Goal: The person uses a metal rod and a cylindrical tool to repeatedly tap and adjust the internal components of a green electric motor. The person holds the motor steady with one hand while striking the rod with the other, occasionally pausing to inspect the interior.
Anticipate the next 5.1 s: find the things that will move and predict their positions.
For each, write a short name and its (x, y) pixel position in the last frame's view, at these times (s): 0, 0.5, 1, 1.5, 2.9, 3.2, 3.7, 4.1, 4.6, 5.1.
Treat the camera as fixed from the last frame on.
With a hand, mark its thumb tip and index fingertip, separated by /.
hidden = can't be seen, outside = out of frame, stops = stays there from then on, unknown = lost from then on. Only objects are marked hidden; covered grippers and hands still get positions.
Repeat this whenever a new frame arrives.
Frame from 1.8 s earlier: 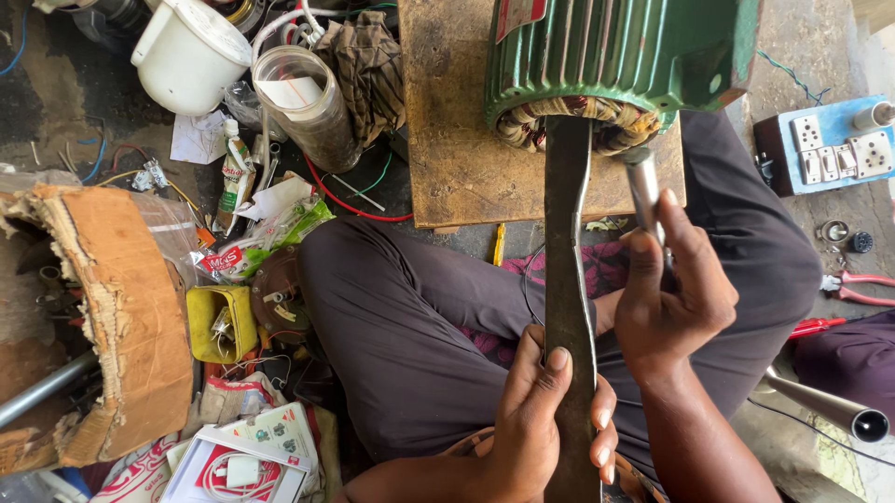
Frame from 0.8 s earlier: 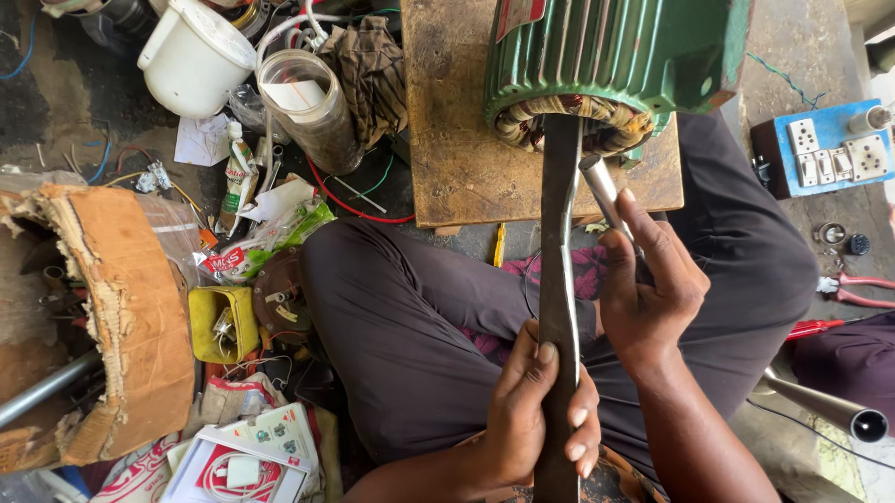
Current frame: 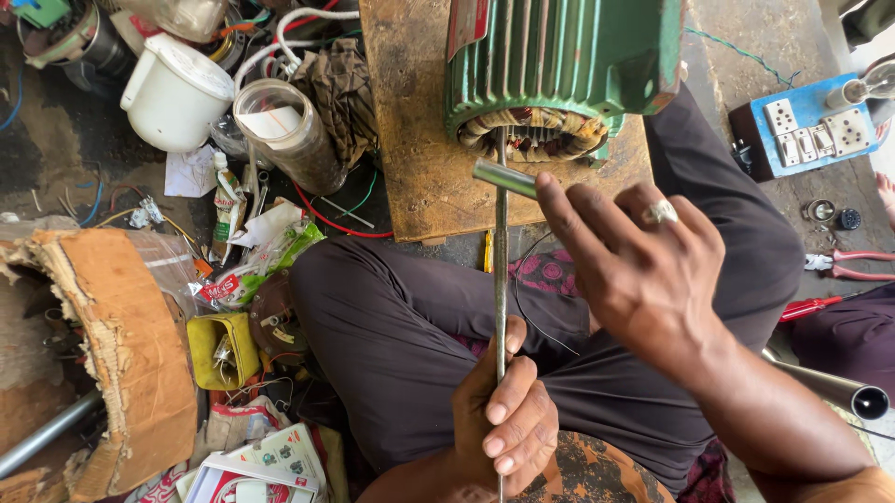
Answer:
long flat dark metal bar: (501, 316) (522, 318) (542, 308) (539, 309) (531, 313) (531, 312) (529, 313) (501, 315) (492, 319) (490, 318)
short shiny steel cylinder: (529, 186) (550, 188) (574, 205) (563, 206) (578, 204) (581, 209) (571, 212) (529, 218) (512, 239) (522, 235)
left hand: (493, 342)/(507, 346) (501, 335)/(529, 326) (529, 340)/(554, 347) (527, 338)/(550, 344) (520, 338)/(536, 342) (523, 338)/(538, 339) (521, 345)/(537, 350) (483, 339)/(507, 344) (486, 342)/(498, 351) (484, 343)/(498, 350)
right hand: (582, 243)/(547, 180) (597, 221)/(574, 176) (594, 239)/(597, 208) (581, 237)/(581, 204) (577, 230)/(592, 198) (578, 233)/(593, 198) (576, 240)/(588, 202) (555, 246)/(553, 216) (560, 271)/(537, 234) (564, 261)/(545, 237)

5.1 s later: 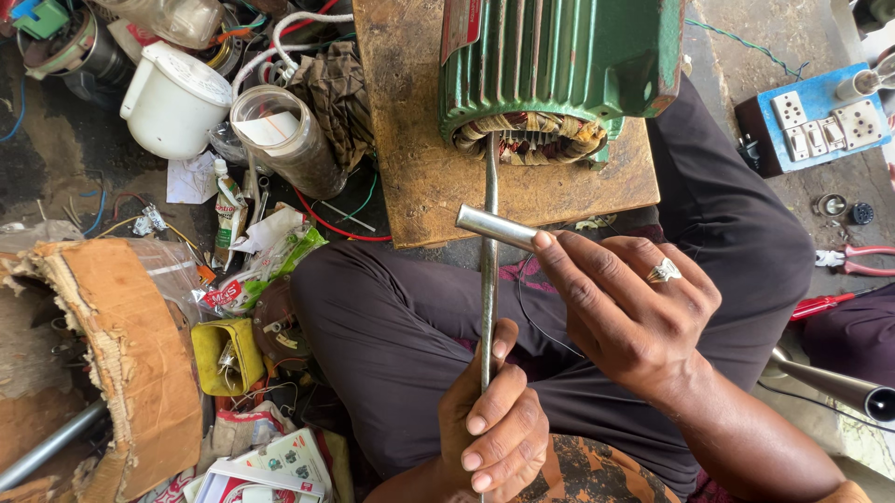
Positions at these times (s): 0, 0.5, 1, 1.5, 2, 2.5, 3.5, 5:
long flat dark metal bar: (488, 319) (491, 319) (492, 321) (531, 315) (539, 312) (536, 310) (537, 310) (525, 308)
short shiny steel cylinder: (517, 235) (518, 220) (518, 185) (564, 203) (564, 199) (564, 200) (564, 195) (587, 208)
left hand: (483, 343)/(496, 350) (486, 343)/(499, 347) (489, 348)/(502, 351) (521, 342)/(534, 344) (531, 341)/(556, 339) (528, 340)/(556, 331) (529, 332)/(551, 326) (518, 339)/(532, 344)
right hand: (562, 260)/(540, 236) (564, 253)/(534, 215) (567, 245)/(528, 182) (585, 235)/(587, 199) (584, 232)/(586, 202) (580, 233)/(583, 202) (576, 226)/(579, 199) (583, 235)/(603, 196)

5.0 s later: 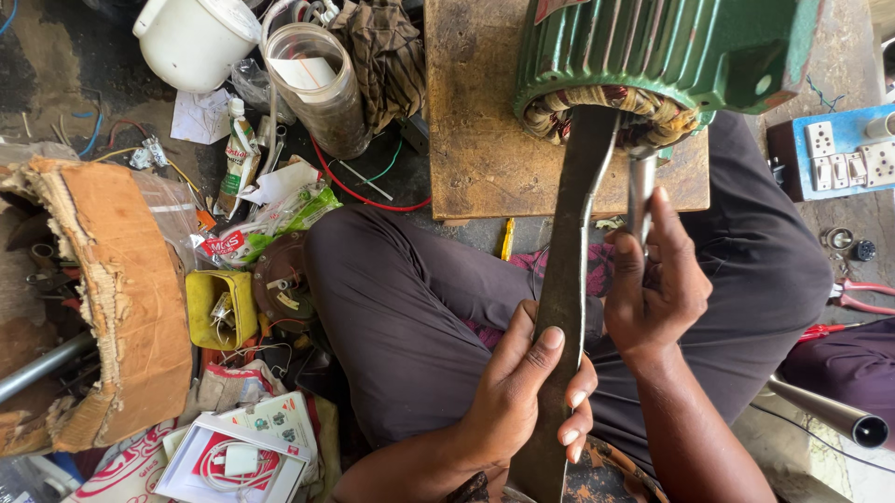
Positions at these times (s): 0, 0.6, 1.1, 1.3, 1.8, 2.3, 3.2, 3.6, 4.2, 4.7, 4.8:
long flat dark metal bar: (562, 299) (566, 303) (571, 303) (565, 303) (565, 306) (561, 307) (532, 306) (534, 306) (573, 309) (591, 303) (588, 302)
short shiny steel cylinder: (639, 204) (659, 201) (628, 196) (654, 202) (616, 195) (616, 208) (572, 243) (742, 209) (726, 142) (646, 263) (634, 271)
left hand: (553, 330)/(564, 336) (559, 339)/(567, 345) (562, 344)/(576, 344) (554, 345)/(570, 346) (552, 343)/(567, 347) (551, 342)/(565, 348) (510, 331)/(537, 338) (513, 333)/(540, 334) (547, 327)/(578, 325) (598, 336)/(603, 337) (590, 327)/(602, 329)
right hand: (627, 232)/(659, 194) (632, 233)/(670, 192) (637, 228)/(659, 196) (648, 233)/(675, 207) (623, 233)/(643, 197) (617, 239)/(641, 203) (623, 272)/(600, 236) (663, 188)/(797, 161) (670, 155)/(801, 78) (599, 275)/(623, 227) (594, 276)/(618, 220)

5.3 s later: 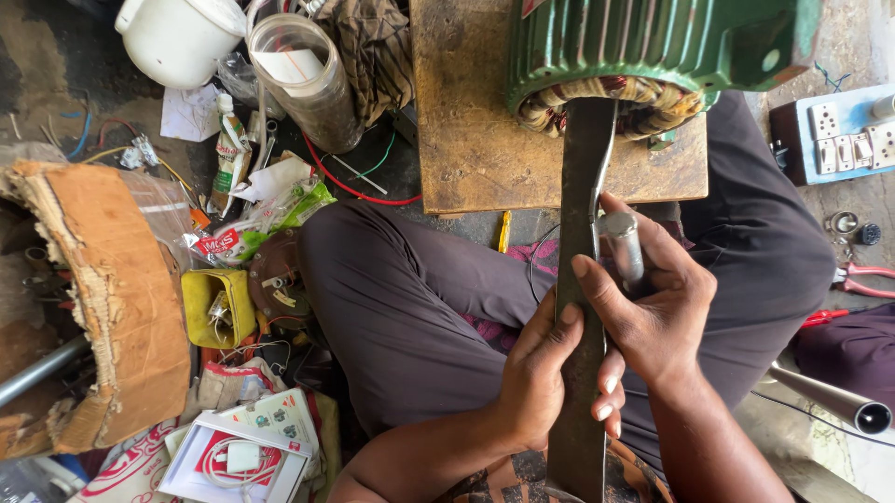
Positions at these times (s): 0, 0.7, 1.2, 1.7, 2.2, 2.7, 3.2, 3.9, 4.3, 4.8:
short shiny steel cylinder: (626, 251) (653, 162) (645, 169) (633, 168) stops
left hand: (570, 306)/(599, 290) (549, 303)/(571, 319) (579, 311)/(623, 284) (580, 303)/(617, 285) (579, 302)/(618, 282) (578, 301)/(617, 281) (578, 299)/(618, 280) (580, 299)/(620, 283) (582, 300)/(616, 293) (580, 298)/(621, 284)
right hand: (581, 258)/(610, 198) (672, 181)/(670, 157) (672, 195)/(667, 163) (657, 185)/(655, 159) (656, 182)/(657, 157) (654, 184)/(655, 159) (654, 184)/(654, 159) (657, 185)/(658, 158) (656, 184)/(655, 161) (655, 189)/(654, 166)

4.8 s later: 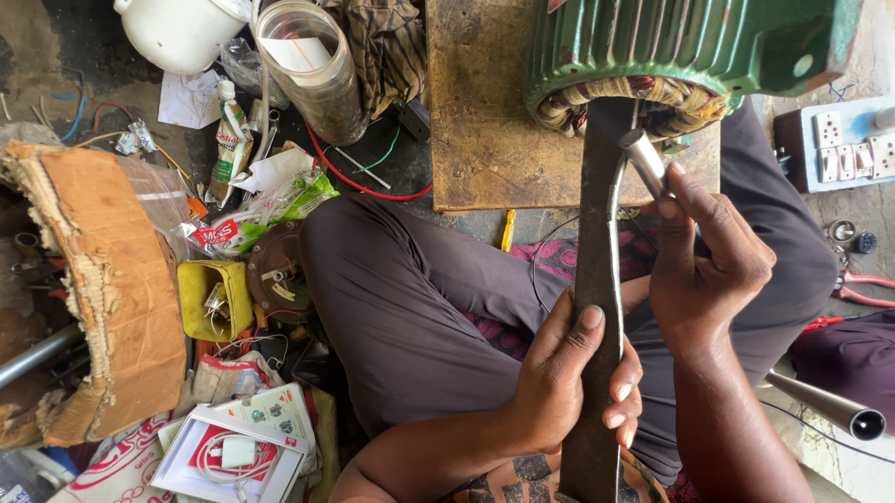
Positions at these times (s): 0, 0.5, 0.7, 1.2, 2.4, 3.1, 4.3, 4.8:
short shiny steel cylinder: (654, 173) (658, 173) (696, 182) (677, 193) (650, 193) (685, 199) (681, 184) (682, 202)
left hand: (592, 304)/(632, 291) (593, 306)/(632, 294) (594, 307)/(631, 295) (591, 308)/(622, 311) (590, 306)/(628, 304) (593, 310)/(630, 305) (589, 307)/(616, 320) (593, 306)/(613, 321)
right hand: (672, 196)/(673, 173) (675, 197)/(676, 174) (706, 203)/(718, 181) (670, 220)/(699, 191) (649, 221)/(667, 192) (677, 225)/(699, 197) (681, 219)/(691, 197) (680, 226)/(702, 199)

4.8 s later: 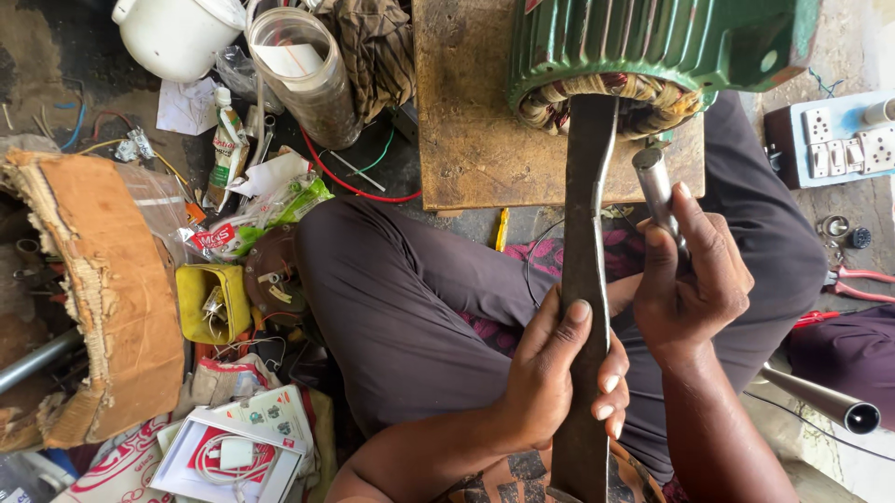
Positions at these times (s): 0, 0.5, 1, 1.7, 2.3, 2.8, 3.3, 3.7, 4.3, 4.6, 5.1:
short shiny steel cylinder: (660, 197) (676, 193) (723, 193) (740, 194) (672, 186) (716, 189) (654, 191) (722, 191) (734, 190) (734, 192) (638, 198)
left hand: (577, 301)/(597, 316) (578, 301)/(599, 320) (575, 303)/(597, 322) (576, 303)/(598, 323) (578, 304)/(603, 309) (576, 304)/(598, 320) (576, 303)/(606, 300) (574, 303)/(595, 311) (572, 303)/(598, 309) (575, 306)/(597, 316) (575, 306)/(613, 295)
right hand: (660, 221)/(679, 194) (674, 215)/(703, 189) (706, 235)/(750, 202) (715, 239)/(765, 204) (672, 214)/(697, 187) (704, 222)/(740, 191) (655, 215)/(674, 187) (698, 228)/(741, 196) (709, 236)/(753, 205) (710, 237)/(756, 204) (639, 219)/(653, 189)

